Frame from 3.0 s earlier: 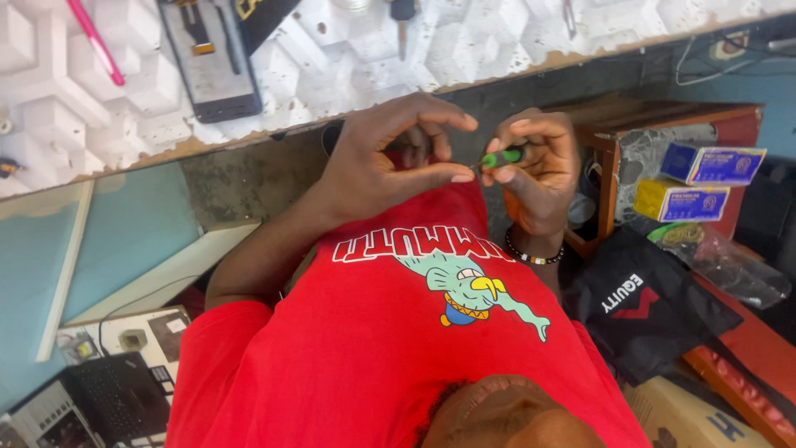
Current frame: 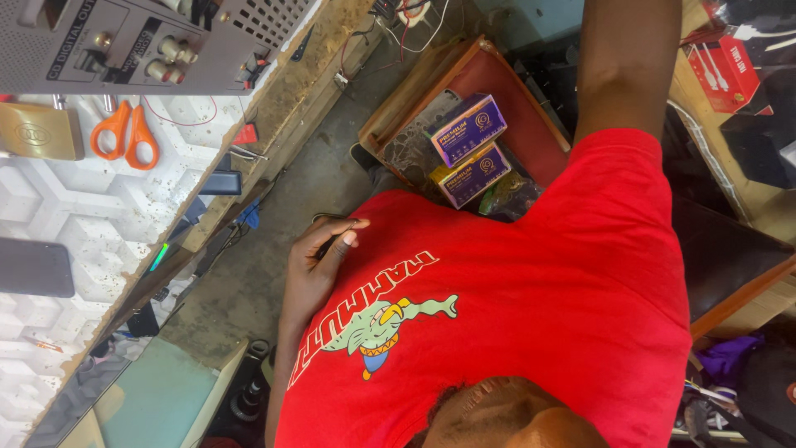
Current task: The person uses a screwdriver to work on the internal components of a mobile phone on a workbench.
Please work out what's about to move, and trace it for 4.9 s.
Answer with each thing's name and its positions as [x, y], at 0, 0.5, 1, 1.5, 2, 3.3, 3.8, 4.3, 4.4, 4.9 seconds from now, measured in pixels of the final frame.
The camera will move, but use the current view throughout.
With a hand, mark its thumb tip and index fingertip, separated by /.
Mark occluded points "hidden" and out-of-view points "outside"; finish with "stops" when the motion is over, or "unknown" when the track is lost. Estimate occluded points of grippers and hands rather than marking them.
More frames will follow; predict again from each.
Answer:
green and black screwdriver: hidden hidden [310, 209] [331, 168] [348, 158] [462, 39] hidden hidden hidden [308, 277]
small round metal speaker: hidden hidden [423, 53] [354, 109] [363, 111] [551, 152] [568, 162] [553, 162] [549, 150] [297, 290]
left hand: [353, 234]/[362, 222] [350, 226]/[361, 215] [364, 180]/[347, 153] [356, 135]/[348, 109] [351, 132]/[357, 119] [502, 52]/[507, 44] unknown

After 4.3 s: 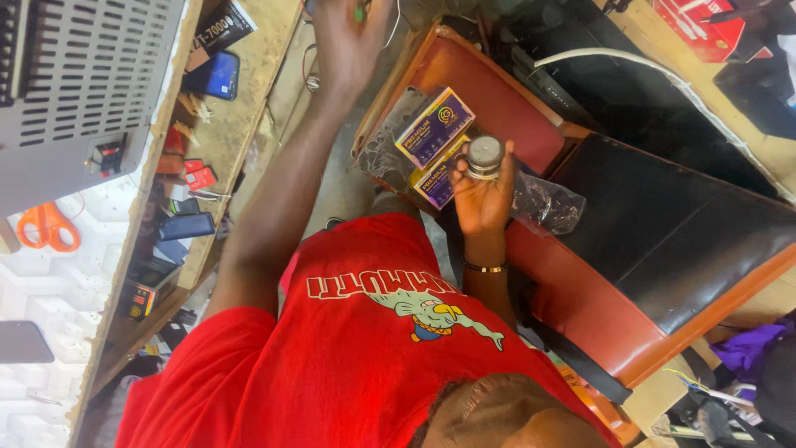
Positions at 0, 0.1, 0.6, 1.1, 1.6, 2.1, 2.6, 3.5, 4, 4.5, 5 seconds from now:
green and black screwdriver: hidden hidden [267, 277] [239, 334] [204, 340] [203, 319] [203, 312] [44, 298] outside [136, 310] [111, 257]
small round metal speaker: [484, 157] [475, 144] [231, 277] [137, 285] [83, 358] outside [57, 256] [37, 283] outside outside hidden
right hand: [516, 146]/[486, 140] [506, 130]/[473, 126] [232, 253]/[225, 250] [128, 274]/[123, 262] [81, 353]/[61, 333] [36, 341]/outside [62, 268]/[40, 230] [102, 251]/[96, 223] [118, 313]/[117, 289] [138, 317]/[143, 297] [106, 260]/[125, 238]

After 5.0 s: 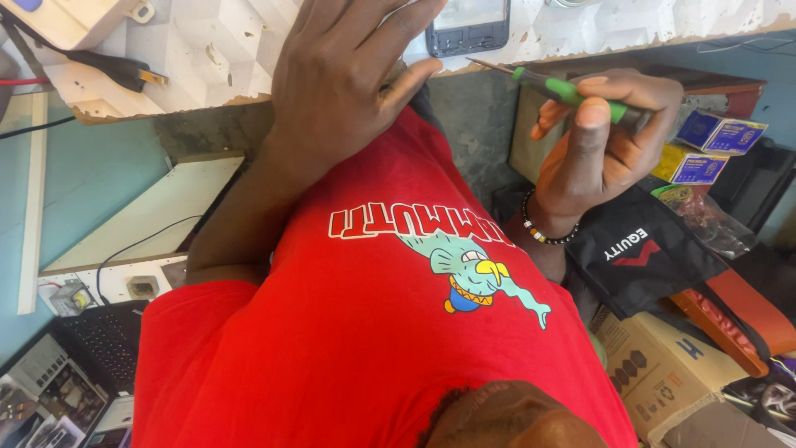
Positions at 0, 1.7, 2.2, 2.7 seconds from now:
green and black screwdriver: [562, 90] [509, 23] stops
right hand: [603, 115]/[610, 94] [550, 26]/[564, 1] [552, 27]/[559, 3] [546, 34]/outside

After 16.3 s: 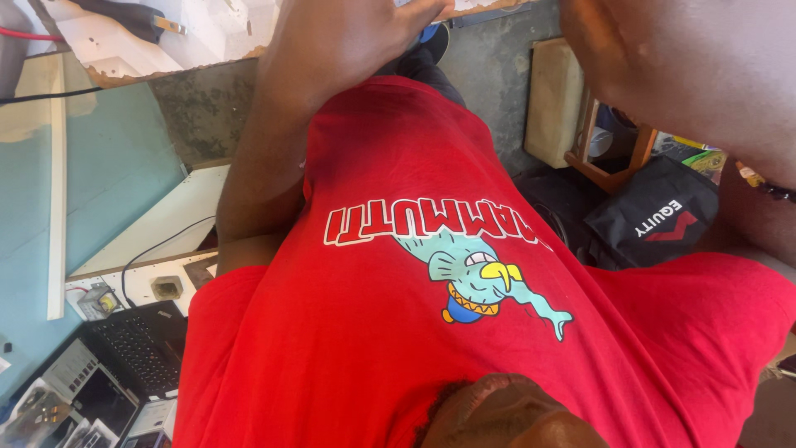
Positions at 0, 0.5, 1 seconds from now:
right hand: [604, 26]/[608, 21] outside outside

